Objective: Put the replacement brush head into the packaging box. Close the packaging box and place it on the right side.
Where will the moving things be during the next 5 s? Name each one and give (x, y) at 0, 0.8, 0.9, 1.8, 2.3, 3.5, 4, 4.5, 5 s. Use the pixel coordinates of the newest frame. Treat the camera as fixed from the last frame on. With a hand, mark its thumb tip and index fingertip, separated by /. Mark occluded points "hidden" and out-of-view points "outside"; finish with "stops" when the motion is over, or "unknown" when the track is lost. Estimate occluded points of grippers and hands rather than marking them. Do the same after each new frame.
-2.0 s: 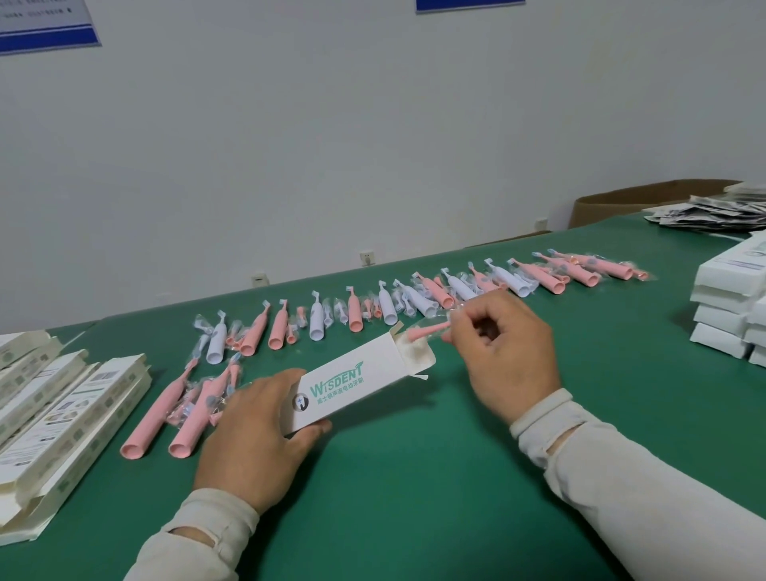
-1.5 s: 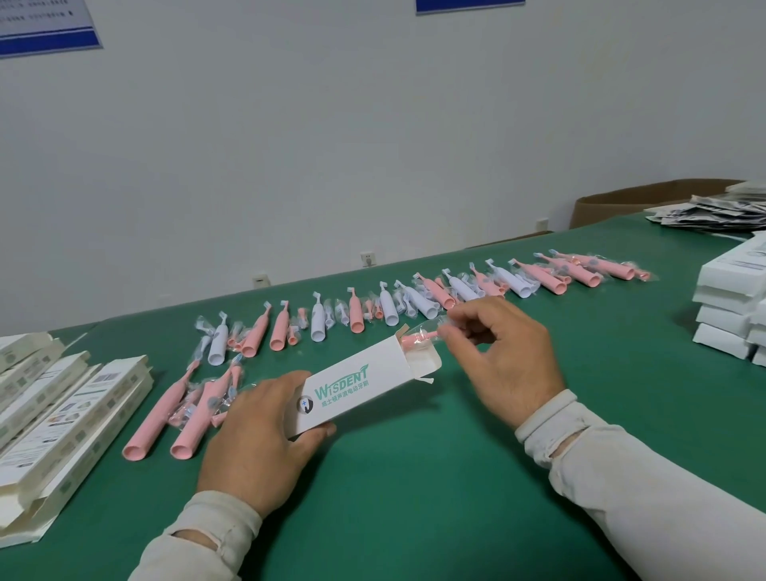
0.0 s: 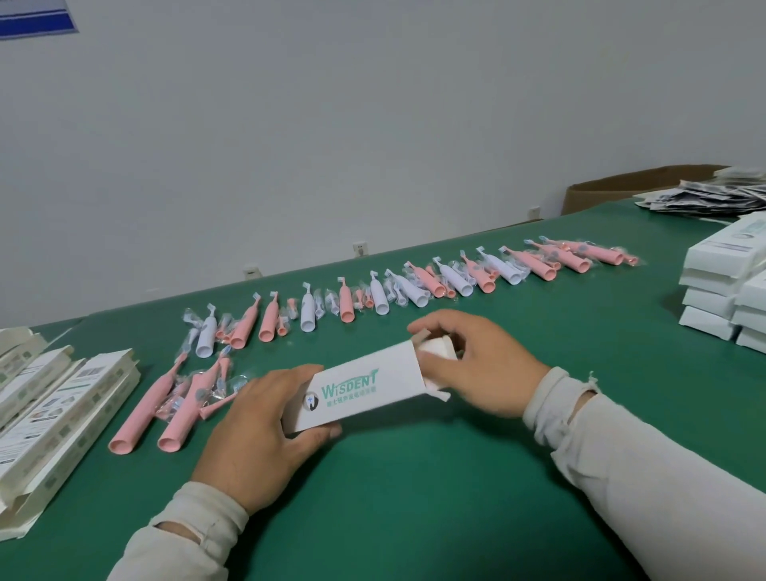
white Wisdent packaging box: (357, 386) (345, 383) (345, 383) (339, 370) (340, 357) outside outside hidden hidden
left hand: (337, 431)/(327, 373) (329, 425)/(316, 373) (327, 425)/(315, 372) (319, 410)/(303, 360) (330, 404)/(302, 348) (417, 396)/(423, 389) (416, 392)/(422, 387) (275, 408)/(278, 413) outside
right hand: (411, 357)/(406, 332) (411, 352)/(410, 337) (411, 351)/(405, 348) (400, 346)/(407, 339) (398, 343)/(394, 318) outside (748, 298)/(762, 263) (312, 383)/(304, 380) (299, 408)/(297, 418)

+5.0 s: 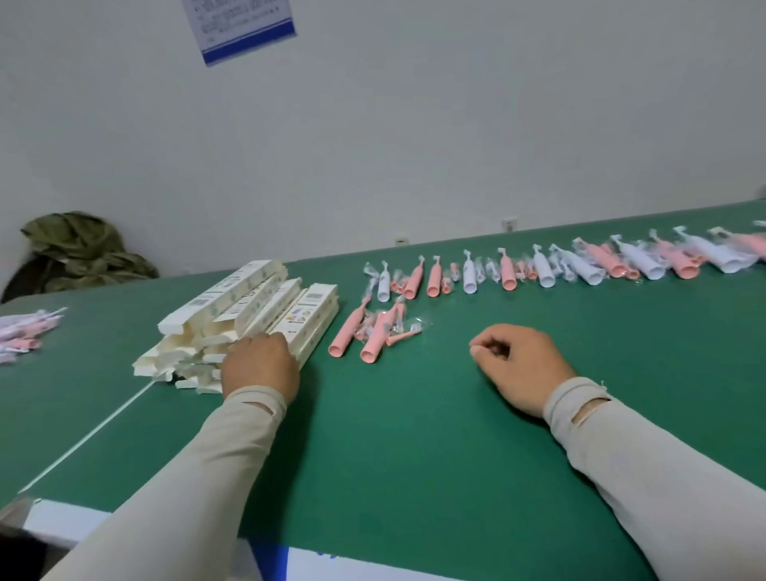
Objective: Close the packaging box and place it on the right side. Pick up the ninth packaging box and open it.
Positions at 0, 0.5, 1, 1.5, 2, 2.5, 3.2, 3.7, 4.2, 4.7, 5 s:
white Wisdent packaging box: (297, 317) (311, 294) (471, 266) (450, 264) (411, 300) (413, 306) stops
left hand: (281, 351)/(277, 351) (304, 315)/(288, 318) (504, 306)/(517, 295) (479, 286)/(496, 287) (429, 272)/(454, 279) (420, 276)/(459, 306) (446, 275)/(472, 294) (433, 271)/(452, 287) (431, 272)/(455, 286) (434, 274)/(456, 290) (435, 276)/(465, 296)
right hand: (473, 349)/(472, 356) (480, 342)/(479, 346) (498, 299)/(486, 300) (484, 326)/(483, 327) (471, 338)/(476, 344) (461, 346)/(466, 343) (464, 336)/(477, 339) (468, 341)/(466, 317) (468, 346)/(462, 337) (469, 345)/(452, 325) (466, 343)/(459, 329)

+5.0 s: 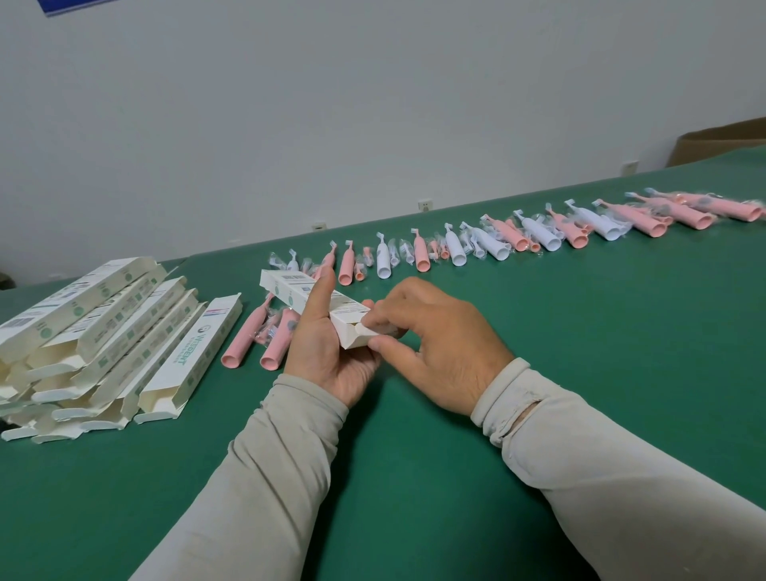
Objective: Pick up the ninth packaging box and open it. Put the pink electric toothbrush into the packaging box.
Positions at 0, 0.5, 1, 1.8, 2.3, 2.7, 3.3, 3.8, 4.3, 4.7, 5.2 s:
white Wisdent packaging box: (316, 303) (325, 303) (323, 300) (334, 297) (332, 287) (361, 283) (354, 304) (243, 245) (217, 257) (228, 260) (360, 269)
pink electric toothbrush: (279, 341) (279, 341) (279, 341) (279, 341) (279, 341) (279, 341) (279, 341) (279, 341) (262, 350) (302, 351) (480, 341)
left hand: (334, 264)/(374, 283) (334, 264)/(372, 286) (317, 262)/(353, 286) (340, 264)/(366, 272) (311, 263)/(366, 273) (346, 321)/(321, 280) (351, 347)/(338, 296) (258, 294)/(228, 261) (227, 302)/(179, 275) (236, 303)/(195, 277) (350, 312)/(324, 270)
right hand: (372, 340)/(364, 324) (371, 330)/(377, 328) (376, 327)/(390, 328) (375, 329)/(394, 333) (369, 327)/(403, 338) (465, 233)/(465, 231) (423, 303)/(407, 253) (418, 308)/(413, 262) (274, 350)/(252, 341) (302, 356)/(285, 356) (481, 351)/(431, 332)

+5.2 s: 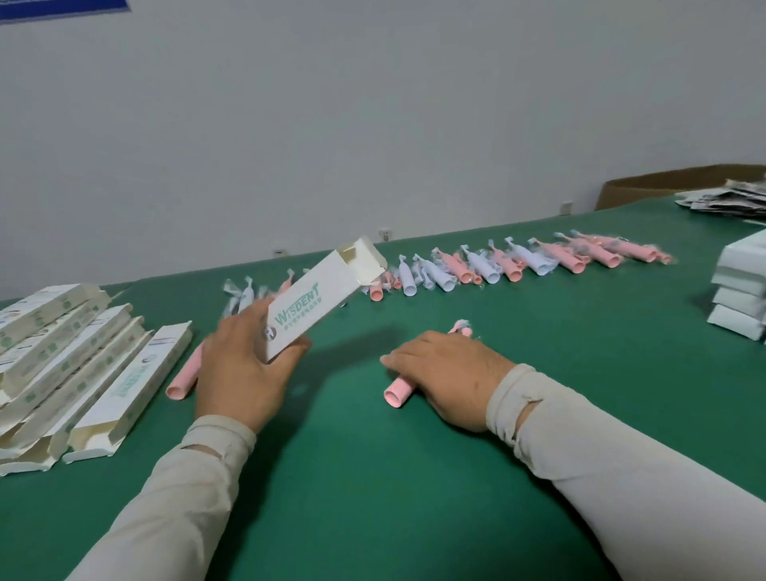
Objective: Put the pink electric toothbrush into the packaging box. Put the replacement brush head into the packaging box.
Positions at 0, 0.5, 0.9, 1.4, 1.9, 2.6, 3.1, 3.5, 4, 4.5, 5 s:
white Wisdent packaging box: (314, 300) (322, 311) (343, 322) (350, 329) (339, 325) (350, 334) (356, 332) (343, 327) (345, 328) (348, 330) (366, 338)
pink electric toothbrush: (421, 368) (430, 322) (460, 303) (440, 309) (413, 304) (409, 324) hidden hidden hidden hidden hidden
wrapped pink replacement brush head: (475, 370) (475, 370) (475, 370) (475, 370) (475, 370) (475, 370) (475, 370) (475, 370) (478, 365) (442, 300) (438, 317)
left hand: (303, 340)/(278, 300) (305, 350)/(286, 312) (318, 358)/(303, 313) (332, 362)/(321, 319) (322, 360)/(304, 318) (326, 367)/(310, 320) (335, 367)/(321, 320) (322, 362)/(306, 321) (324, 362)/(304, 320) (328, 361)/(312, 318) (334, 368)/(323, 320)
right hand: (425, 376)/(380, 359) (433, 326)/(405, 318) (453, 307)/(431, 282) (425, 319)/(444, 289) (462, 298)/(455, 291) (437, 311)/(434, 304) (417, 334)/(410, 335) (480, 317)/(475, 317) (484, 361)/(454, 362) (439, 301)/(435, 308) (449, 314)/(447, 321)

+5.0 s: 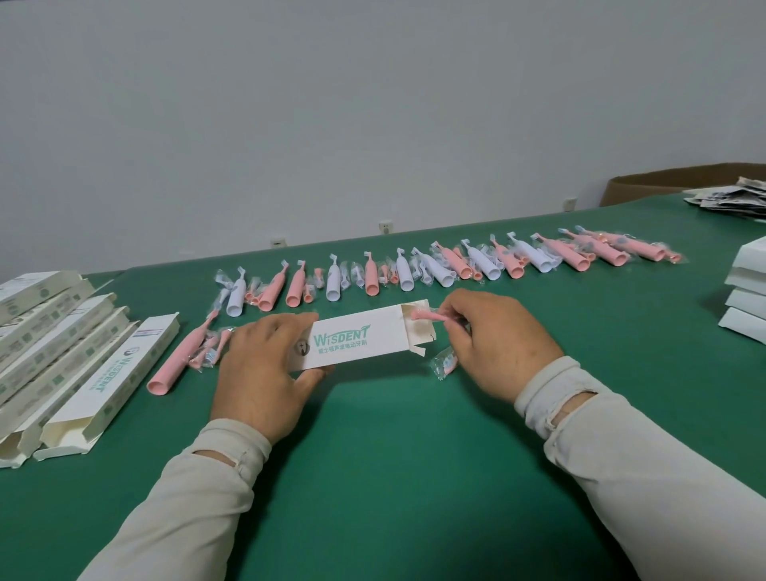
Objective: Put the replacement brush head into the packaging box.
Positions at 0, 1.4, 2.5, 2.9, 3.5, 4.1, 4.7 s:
wrapped pink replacement brush head: (446, 362) (446, 362) (446, 362) (446, 362) (457, 341) (427, 324) (421, 325)
right hand: (445, 313)/(443, 320) (421, 315)/(432, 320) (462, 296)/(448, 298) (478, 346)/(443, 322) (434, 360)/(454, 361) (444, 320)/(439, 324) (427, 315)/(425, 317)

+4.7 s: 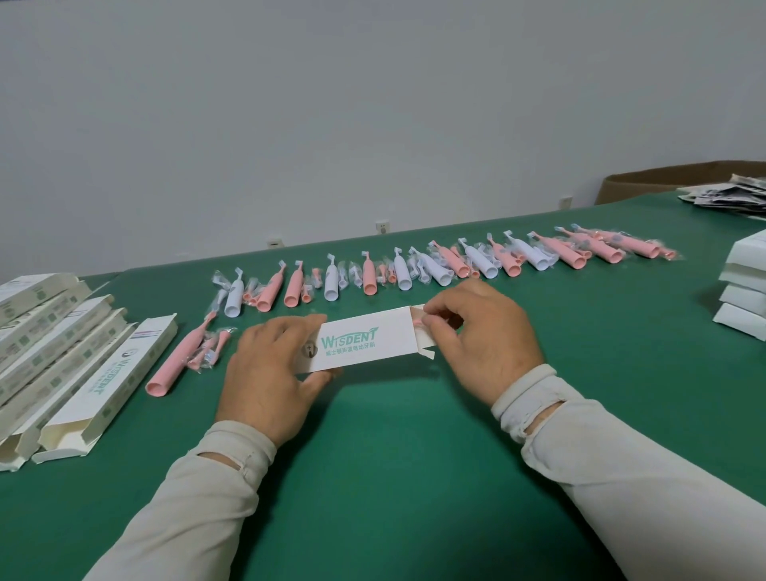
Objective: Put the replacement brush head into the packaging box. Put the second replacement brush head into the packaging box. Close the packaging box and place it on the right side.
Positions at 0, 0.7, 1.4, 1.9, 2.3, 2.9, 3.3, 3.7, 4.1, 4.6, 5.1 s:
white Wisdent packaging box: (361, 339) (360, 337) (365, 339) (361, 338) (360, 332) (359, 331) (355, 331) (384, 327) (437, 306) (722, 168) outside
left hand: (332, 367)/(320, 315) (332, 367)/(318, 315) (338, 375)/(327, 322) (337, 374)/(327, 320) (337, 369)/(325, 318) (334, 367)/(318, 314) (336, 365)/(315, 311) (362, 374)/(337, 322) (413, 351)/(398, 310) (438, 345)/(445, 332) (435, 362)/(446, 351)
right hand: (425, 313)/(423, 315) (431, 335)/(427, 333) (425, 344)/(409, 299) (420, 324)/(403, 302) (431, 304)/(439, 277) (414, 321)/(421, 311) (408, 331)/(397, 312) (434, 313)/(444, 271) (413, 344)/(392, 314) (685, 223)/(675, 187) (754, 235)/(756, 227)

